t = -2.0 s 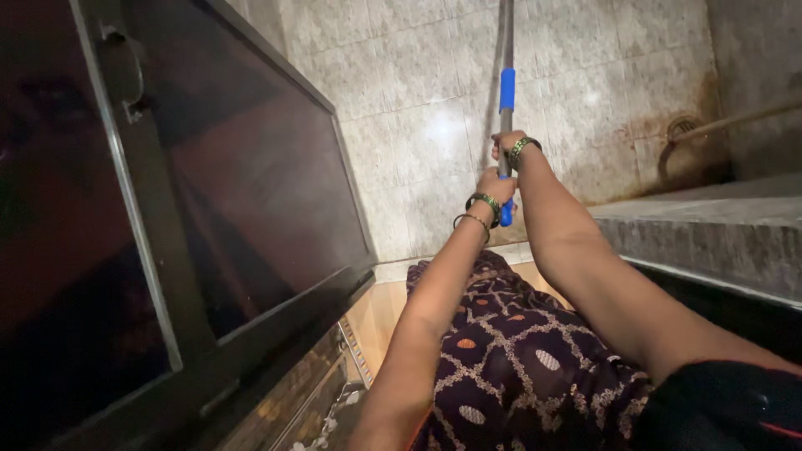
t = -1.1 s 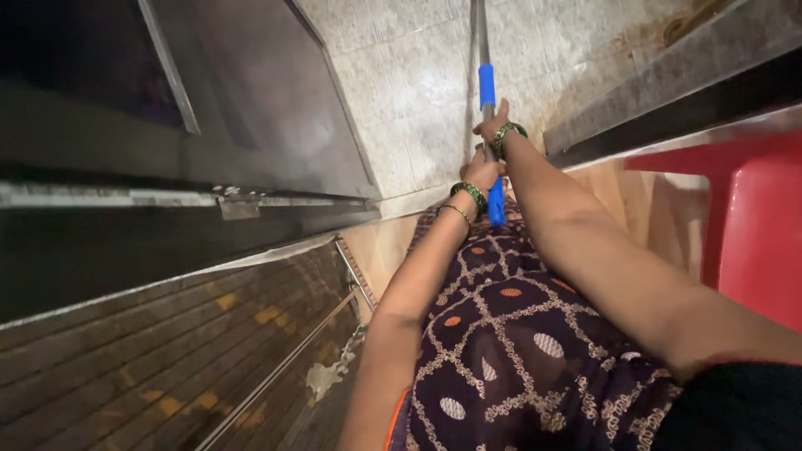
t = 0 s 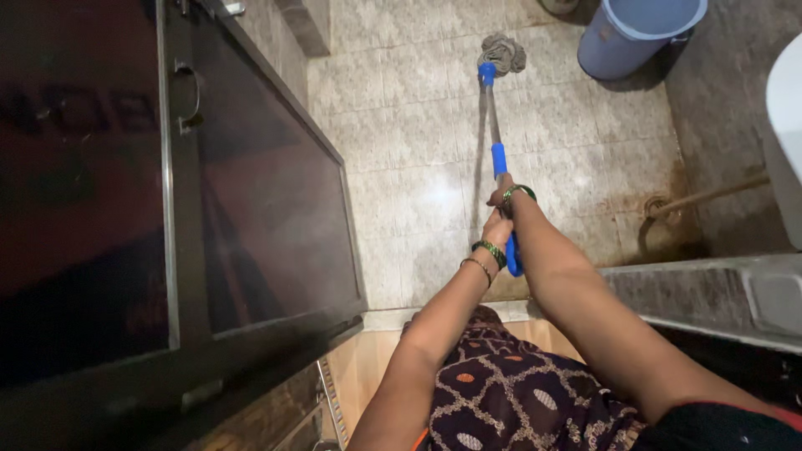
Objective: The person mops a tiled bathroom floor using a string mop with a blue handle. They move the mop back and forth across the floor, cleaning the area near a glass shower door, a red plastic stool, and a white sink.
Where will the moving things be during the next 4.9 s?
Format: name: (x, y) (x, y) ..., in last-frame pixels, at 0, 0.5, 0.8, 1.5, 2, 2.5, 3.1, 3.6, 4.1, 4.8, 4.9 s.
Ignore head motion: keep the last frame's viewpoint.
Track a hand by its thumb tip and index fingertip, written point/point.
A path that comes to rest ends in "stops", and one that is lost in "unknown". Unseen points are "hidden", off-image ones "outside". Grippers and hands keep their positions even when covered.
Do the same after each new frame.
string mop with blue handle: (497, 152) (505, 206) (504, 230) (498, 179) (482, 170) (504, 244) (525, 312) (514, 239) (514, 176) (517, 312) (518, 324)
left hand: (517, 221)/(513, 197) (519, 286)/(510, 264) (535, 298)/(517, 283) (524, 246)/(506, 228) (502, 239)/(491, 218) (531, 320)/(516, 299) (568, 406)/(539, 371) (536, 318)/(523, 298) (529, 243)/(524, 217) (533, 396)/(522, 372) (539, 403)/(531, 379)
right hand: (485, 203)/(502, 174) (491, 259)/(508, 229) (490, 282)/(510, 246) (489, 227)/(506, 195) (472, 221)/(490, 189) (492, 298)/(514, 264) (514, 359)/(533, 326) (498, 280)/(523, 261) (491, 221)/(510, 204) (495, 369)/(518, 336) (499, 377)/(522, 342)

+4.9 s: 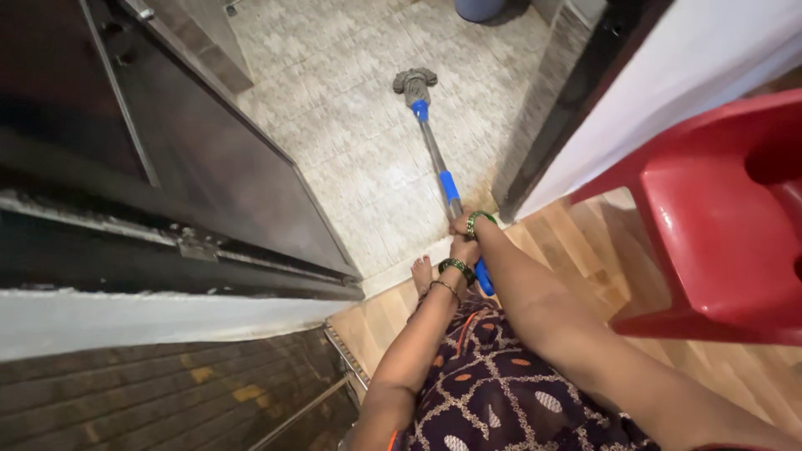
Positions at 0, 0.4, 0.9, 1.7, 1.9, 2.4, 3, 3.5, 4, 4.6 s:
string mop with blue handle: (446, 179) (450, 170) (418, 114) (423, 117) (441, 137) (437, 145) (423, 112) (413, 88) (431, 127) (435, 149)
left hand: (486, 233)/(476, 224) (496, 221)/(482, 214) (439, 171)/(434, 168) (449, 182)/(444, 178) (466, 199)/(464, 196) (478, 194)/(473, 185) (452, 167)/(450, 165) (433, 136)/(434, 140) (456, 168)/(451, 168) (475, 186)/(462, 179)
right hand: (448, 230)/(460, 201) (453, 222)/(466, 194) (412, 165)/(429, 142) (419, 176)/(435, 152) (438, 195)/(452, 170) (448, 197)/(461, 173) (426, 163)/(440, 140) (409, 143)/(425, 120) (432, 185)/(443, 161) (449, 204)/(456, 178)

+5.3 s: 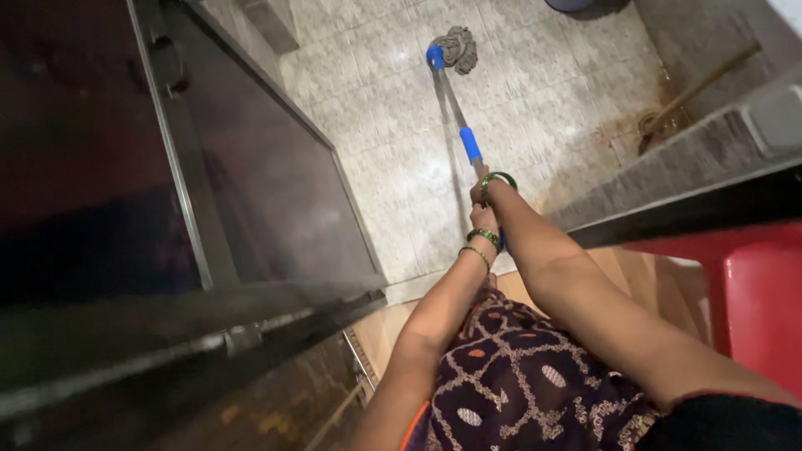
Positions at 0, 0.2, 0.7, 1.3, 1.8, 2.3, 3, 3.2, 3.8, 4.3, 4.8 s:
string mop with blue handle: (467, 135) (458, 125) (466, 147) (498, 211) (472, 174) (443, 133) (464, 171) (475, 202) (478, 201) (436, 134) (447, 168)
left hand: (493, 192)/(492, 192) (485, 181)/(481, 184) (488, 211)/(486, 210) (539, 275)/(534, 269) (504, 248)/(501, 240) (468, 198)/(469, 191) (488, 239)/(489, 234) (505, 267)/(505, 257) (519, 263)/(516, 255) (466, 197)/(466, 190) (492, 248)/(482, 236)

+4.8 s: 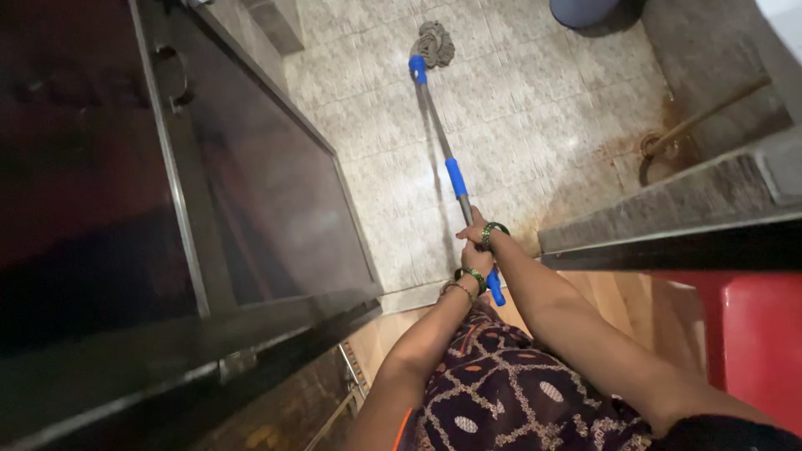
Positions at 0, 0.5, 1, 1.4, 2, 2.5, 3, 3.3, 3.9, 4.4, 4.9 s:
string mop with blue handle: (452, 167) (489, 200) (495, 206) (482, 155) (468, 142) (499, 208) (498, 218) (482, 167) (471, 116) (500, 185) (509, 206)
left hand: (496, 247)/(486, 236) (516, 278)/(505, 269) (532, 283)/(520, 270) (517, 224)/(500, 213) (503, 209)/(484, 192) (543, 286)/(529, 265) (531, 296)/(520, 292) (508, 241)/(499, 233) (497, 188)/(486, 180) (532, 269)/(516, 258) (525, 291)/(514, 285)
right hand: (453, 236)/(471, 201) (478, 264)/(497, 237) (488, 262)/(504, 239) (472, 209)/(489, 191) (458, 203)/(476, 194) (492, 277)/(508, 262) unknown

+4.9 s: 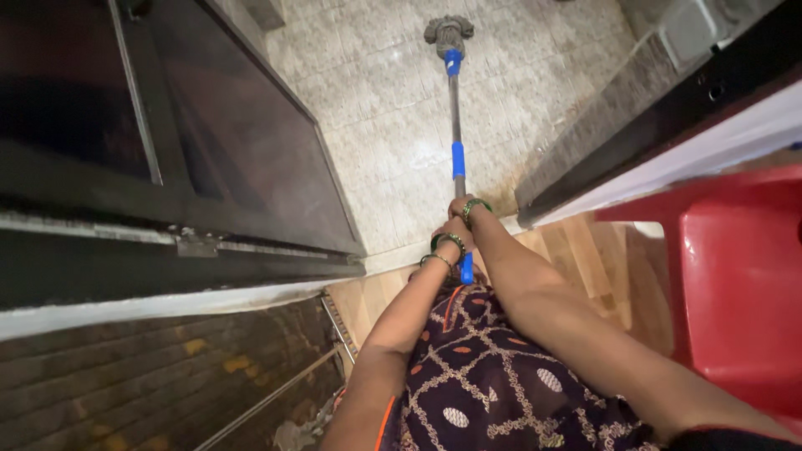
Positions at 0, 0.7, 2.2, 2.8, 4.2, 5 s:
string mop with blue handle: (457, 152) (436, 55) (454, 144) (434, 81) (428, 152) (388, 83)
left hand: (476, 233)/(466, 230) (455, 120)/(441, 119) (496, 210)/(481, 213) (475, 143)/(463, 150) (464, 210)/(464, 209) (420, 131)/(419, 137)

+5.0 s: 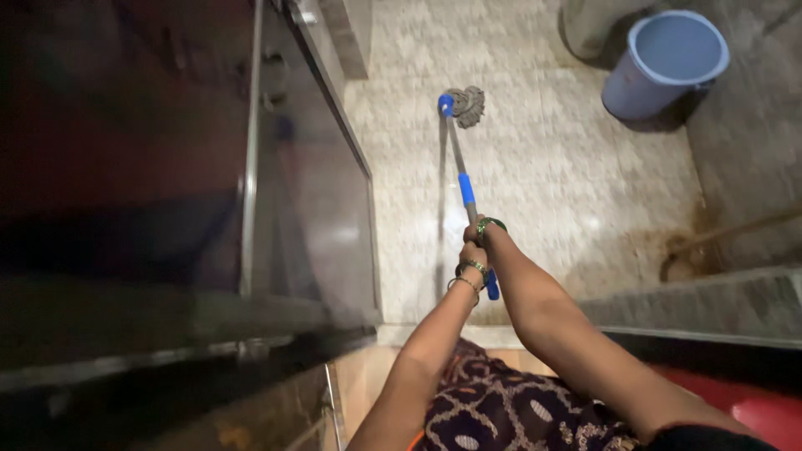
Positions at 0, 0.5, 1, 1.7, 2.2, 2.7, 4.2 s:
string mop with blue handle: (465, 183) (451, 171) (471, 243) (473, 233) (472, 165) (474, 200) (477, 209)
left hand: (484, 239)/(480, 241) (475, 229)/(470, 233) (490, 318)/(482, 319) (498, 311)/(486, 307) (495, 225)/(482, 227) (501, 268)/(487, 268) (495, 285)/(482, 283)

